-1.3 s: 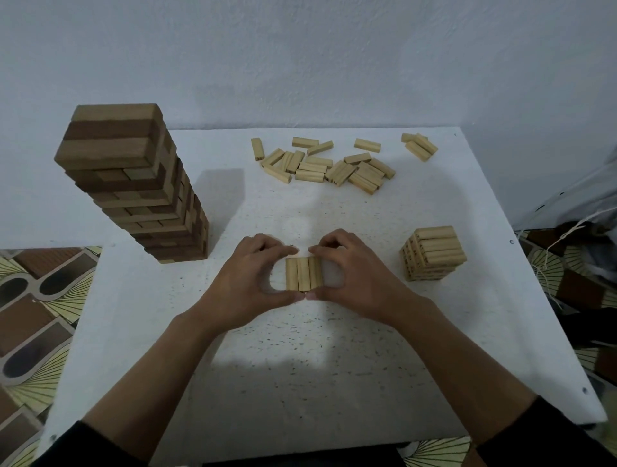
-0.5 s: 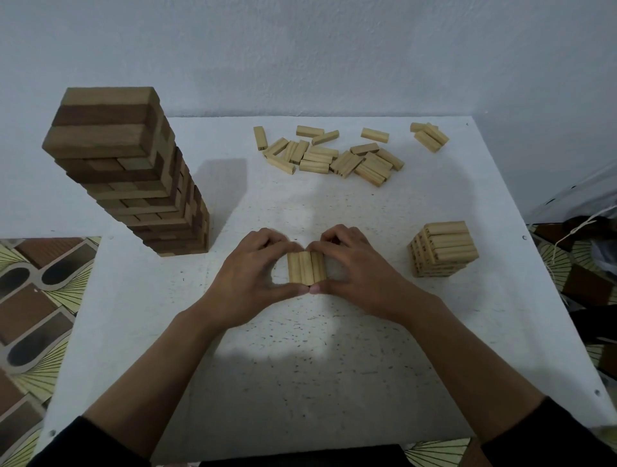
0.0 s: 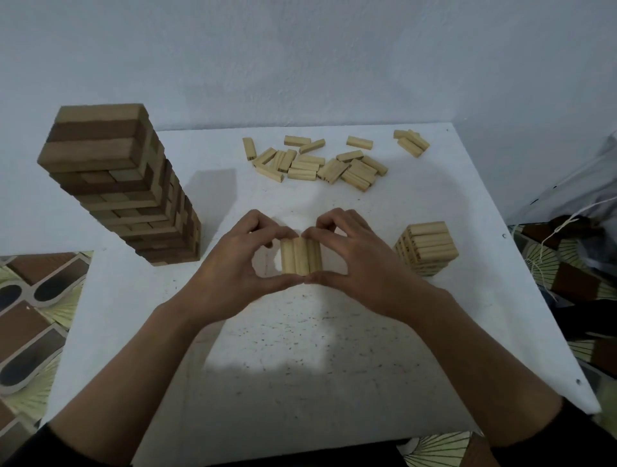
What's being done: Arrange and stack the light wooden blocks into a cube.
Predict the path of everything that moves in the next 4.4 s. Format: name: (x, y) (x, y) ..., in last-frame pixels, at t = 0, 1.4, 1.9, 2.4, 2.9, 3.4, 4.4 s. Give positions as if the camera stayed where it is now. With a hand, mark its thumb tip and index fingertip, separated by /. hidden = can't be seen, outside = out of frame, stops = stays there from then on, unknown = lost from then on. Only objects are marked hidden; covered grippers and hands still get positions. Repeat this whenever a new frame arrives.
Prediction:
set of three light wooden blocks: (301, 256) (435, 237) stops
set of three light wooden blocks: (304, 171) (304, 171) (304, 171) (304, 171) (310, 172) (282, 213) (289, 257)
left hand: (303, 279)/(299, 235) (462, 253)/(431, 214) (465, 256)/(430, 214) (416, 214)/(402, 194) (319, 197)/(317, 173) (280, 238)/(290, 216) (288, 282)/(276, 224)
right hand: (303, 276)/(305, 231) (445, 257)/(431, 210) (447, 262)/(433, 207) (437, 216)/(430, 191) (330, 187)/(333, 158) (325, 202)/(317, 185) (295, 274)/(293, 224)

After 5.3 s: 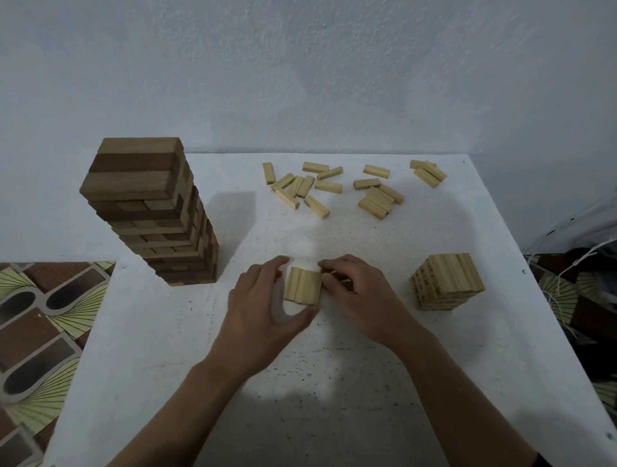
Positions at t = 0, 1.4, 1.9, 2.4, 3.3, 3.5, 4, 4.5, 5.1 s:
set of three light wooden blocks: (303, 286) (303, 286) (304, 286) (304, 284) (304, 286) (304, 286) (304, 287) (340, 262) (479, 264)
left hand: (319, 310)/(290, 258) (293, 301)/(282, 265) (295, 302)/(278, 262) (298, 297)/(294, 263) (299, 300)/(294, 267) (298, 301)/(293, 267) (296, 302)/(295, 268) (332, 286)/(332, 244) (482, 286)/(454, 246)
right hand: (324, 271)/(318, 257) (318, 301)/(326, 270) (313, 299)/(327, 257) (306, 301)/(313, 266) (307, 302)/(314, 268) (307, 302)/(314, 268) (308, 301)/(315, 267) (349, 280)/(350, 242) (490, 286)/(471, 245)

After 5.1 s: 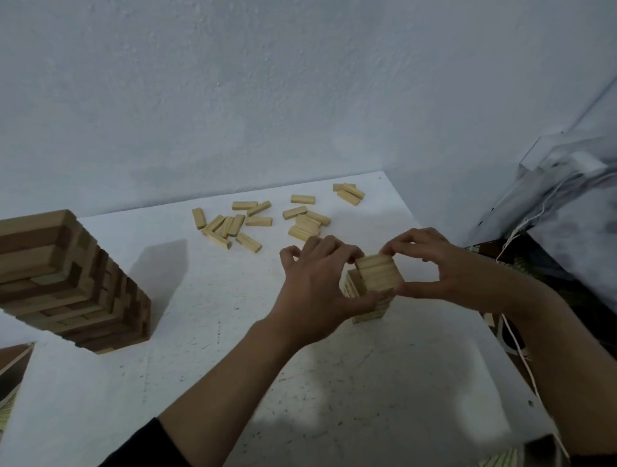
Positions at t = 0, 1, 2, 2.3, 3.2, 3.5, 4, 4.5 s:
set of three light wooden blocks: (305, 227) (305, 227) (305, 227) (305, 227) (305, 227) (305, 227) (308, 222) (288, 251)
left hand: (384, 292)/(362, 259) (381, 297)/(356, 263) (378, 299)/(357, 258) (363, 289)/(333, 247) (379, 311)/(349, 264) (300, 272)/(317, 254) (315, 253)/(311, 227) (278, 282)/(288, 262)
right hand: (394, 290)/(376, 255) (391, 294)/(372, 258) (391, 295)/(374, 256) (409, 261)/(382, 248) (411, 272)/(383, 253) (383, 240)/(369, 244) (332, 226)/(317, 228) (313, 244)/(312, 246)

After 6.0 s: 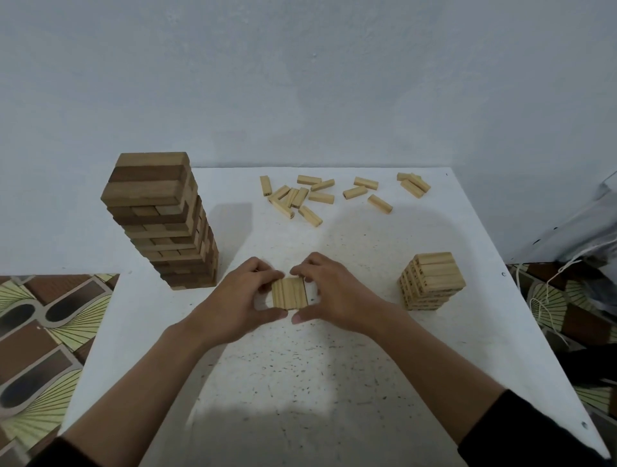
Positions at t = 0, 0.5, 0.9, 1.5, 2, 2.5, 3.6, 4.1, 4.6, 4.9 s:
set of three light wooden blocks: (289, 294) (294, 288) (390, 250) (454, 261) (448, 265) (443, 266) stops
set of three light wooden blocks: (297, 207) (297, 207) (297, 207) (297, 207) (297, 207) (297, 207) (297, 207) (297, 207) (296, 210) (282, 225)
left hand: (289, 311)/(288, 269) (303, 309)/(299, 272) (396, 277)/(391, 225) (468, 285)/(450, 225) (464, 289)/(442, 236) (457, 293)/(441, 237) (454, 292)/(433, 246) (361, 215)/(354, 223) (291, 239)/(287, 214) (278, 251)/(277, 227)
right hand: (288, 319)/(290, 274) (293, 304)/(292, 271) (391, 276)/(384, 229) (457, 281)/(442, 244) (451, 285)/(437, 249) (450, 286)/(436, 248) (454, 290)/(443, 244) (427, 214)/(424, 215) (317, 227)/(310, 208) (306, 245)/(294, 228)

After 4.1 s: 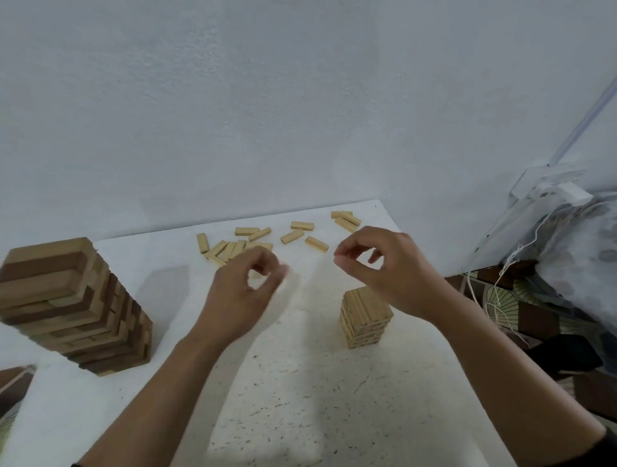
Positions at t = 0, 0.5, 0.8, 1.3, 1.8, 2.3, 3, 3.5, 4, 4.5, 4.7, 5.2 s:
set of three light wooden blocks: (229, 254) (234, 264) (221, 282) (225, 288) (241, 344) (242, 358) (258, 336) stops
left hand: (284, 266)/(278, 275) (229, 296)/(223, 271) (213, 312)/(211, 287) (226, 314)/(228, 294) (229, 375)/(237, 345) (250, 381)/(235, 340) (255, 357)/(244, 309) (237, 358)/(224, 319) (238, 355)/(231, 324) (247, 358)/(232, 305) (247, 360)/(241, 308) (247, 355)/(243, 323)
right hand: (339, 257)/(337, 259) (253, 280)/(245, 261) (245, 299)/(232, 283) (242, 273)/(231, 262) (260, 368)/(243, 355) (240, 373)/(241, 332) (268, 346)/(270, 322) (264, 355)/(275, 318) (267, 351)/(274, 321) (251, 353)/(264, 297) (248, 354)/(258, 306) (252, 353)/(261, 321)

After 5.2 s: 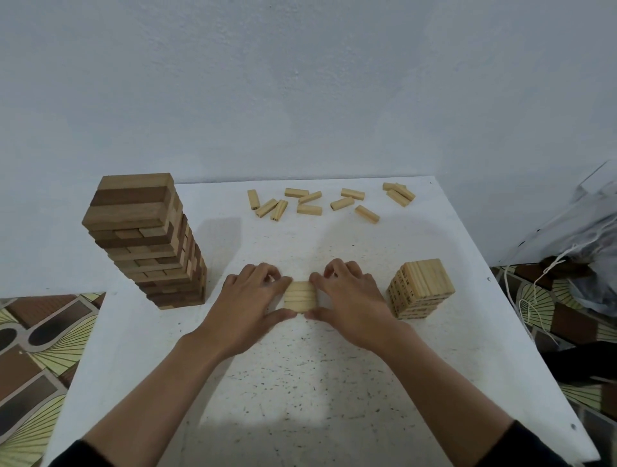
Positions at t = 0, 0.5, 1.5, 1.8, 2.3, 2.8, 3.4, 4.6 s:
set of three light wooden blocks: (301, 297) (323, 262) (435, 275) stops
light wooden block: (367, 214) (367, 214) (367, 214) (367, 214) (367, 214) (367, 214) (358, 223) (277, 279)
pair of light wooden blocks: (401, 195) (401, 195) (401, 195) (401, 195) (401, 195) (401, 195) (397, 200) (292, 278)
left hand: (297, 311)/(292, 280) (319, 283)/(312, 244) (455, 292)/(422, 254) (451, 292)/(420, 254) (447, 294)/(416, 246) (363, 226)/(370, 211) (364, 244)/(369, 226) (274, 303)/(286, 298)
right hand: (302, 309)/(310, 281) (329, 276)/(330, 243) (451, 292)/(436, 255) (447, 293)/(433, 255) (450, 294)/(437, 242) (433, 218)/(427, 214) (408, 212)/(391, 197) (302, 283)/(294, 279)

